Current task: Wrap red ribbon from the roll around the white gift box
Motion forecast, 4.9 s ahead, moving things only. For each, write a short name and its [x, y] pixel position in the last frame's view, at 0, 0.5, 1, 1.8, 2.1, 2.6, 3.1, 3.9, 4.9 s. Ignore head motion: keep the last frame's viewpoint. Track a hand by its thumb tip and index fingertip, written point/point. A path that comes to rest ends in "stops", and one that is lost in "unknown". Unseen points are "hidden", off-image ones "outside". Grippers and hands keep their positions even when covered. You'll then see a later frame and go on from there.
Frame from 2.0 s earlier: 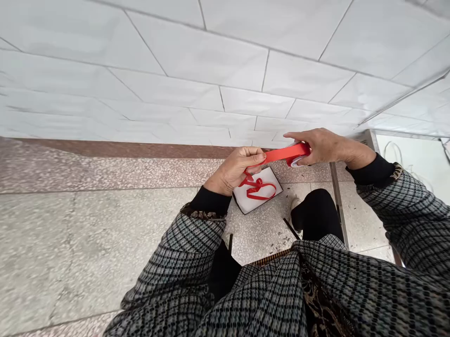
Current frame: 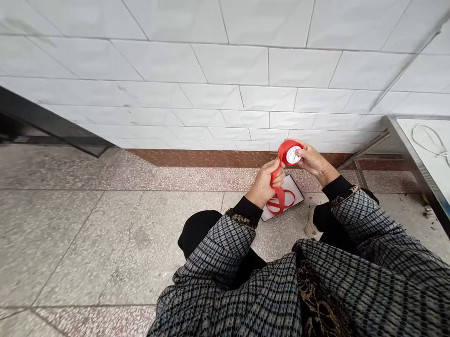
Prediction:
roll of red ribbon: [291, 153] [287, 153] [284, 150] [286, 170] [289, 172] [291, 166] [291, 166] [284, 158] [280, 156]
left hand: [284, 151]/[280, 167] [280, 150]/[278, 167] [282, 153]/[277, 158] [284, 175]/[279, 172] [287, 178]/[281, 173] [278, 167]/[265, 174] [277, 165]/[266, 171] [279, 161]/[273, 171] [281, 161]/[276, 161]
right hand: [293, 149]/[285, 143] [291, 149]/[290, 153] [288, 146]/[285, 149] [289, 172]/[276, 159] [291, 179]/[281, 167] [293, 173]/[284, 161] [293, 169]/[285, 161] [288, 158]/[285, 157] [283, 154]/[277, 155]

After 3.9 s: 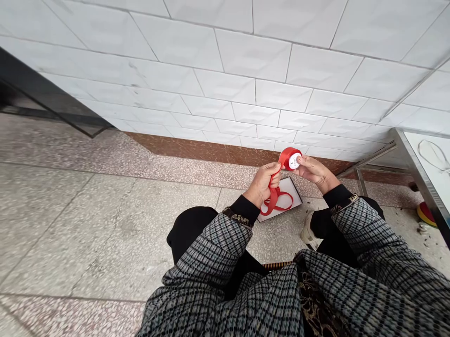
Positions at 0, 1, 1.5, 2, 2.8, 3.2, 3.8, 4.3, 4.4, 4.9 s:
roll of red ribbon: [291, 159] [287, 156] [292, 172] [297, 162] [290, 159] [288, 161] [292, 170] [293, 161] [294, 159] [288, 160]
left hand: [286, 161]/[278, 170] [289, 161]/[282, 161] [291, 176]/[285, 173] [284, 161]/[279, 171] [287, 164]/[277, 171] [287, 162]/[282, 164] [288, 174]/[283, 171] [286, 166]/[277, 172] [287, 166]/[278, 172] [287, 162]/[281, 164]
right hand: [296, 159]/[291, 158] [290, 155]/[283, 156] [293, 179]/[284, 167] [301, 159]/[292, 157] [292, 156]/[290, 157] [293, 156]/[287, 158] [291, 180]/[285, 166] [297, 162]/[292, 158] [297, 161]/[292, 158] [294, 160]/[288, 160]

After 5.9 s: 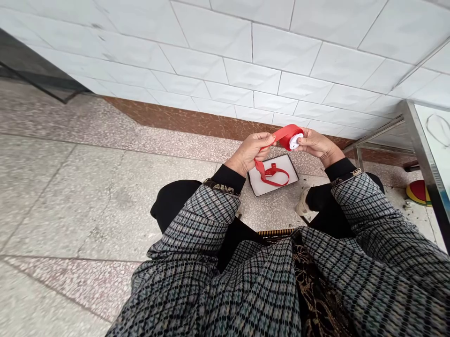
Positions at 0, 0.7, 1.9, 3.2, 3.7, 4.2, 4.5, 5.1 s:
roll of red ribbon: [292, 138] [290, 135] [285, 145] [288, 135] [287, 135] [283, 145] [290, 141] [290, 135]
left hand: [279, 136]/[273, 145] [278, 131]/[275, 143] [282, 147]/[276, 147] [283, 138]/[275, 140] [285, 138]/[280, 137] [281, 151]/[277, 148] [281, 145]/[275, 143] [285, 139]/[275, 146]
right hand: [297, 140]/[288, 134] [295, 137]/[290, 135] [288, 157]/[279, 140] [293, 138]/[290, 136] [292, 137]/[287, 135] [287, 154]/[277, 140] [288, 150]/[284, 137] [295, 138]/[287, 134]

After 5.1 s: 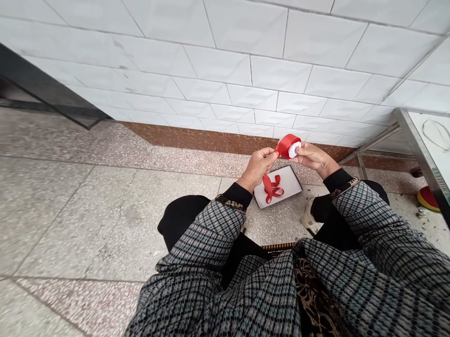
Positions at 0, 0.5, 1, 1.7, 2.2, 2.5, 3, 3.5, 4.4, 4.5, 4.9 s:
roll of red ribbon: [290, 147] [286, 146] [282, 153] [292, 146] [288, 146] [286, 149] [287, 154] [292, 148] [287, 167] [289, 174] [309, 188]
left hand: [285, 151]/[276, 158] [284, 148]/[277, 147] [281, 155]/[276, 156] [278, 149]/[272, 156] [283, 151]/[273, 157] [285, 150]/[280, 152] [283, 156]/[279, 155] [282, 154]/[274, 160] [284, 169]/[277, 167] [287, 178]/[278, 175] [303, 188]/[288, 188]
right hand: [294, 150]/[288, 146] [290, 149]/[285, 146] [287, 156]/[280, 146] [294, 148]/[290, 145] [293, 148]/[290, 147] [291, 150]/[287, 149] [287, 162]/[281, 149] [294, 152]/[286, 146] [288, 170]/[280, 158] [288, 182]/[280, 168] [307, 194]/[298, 175]

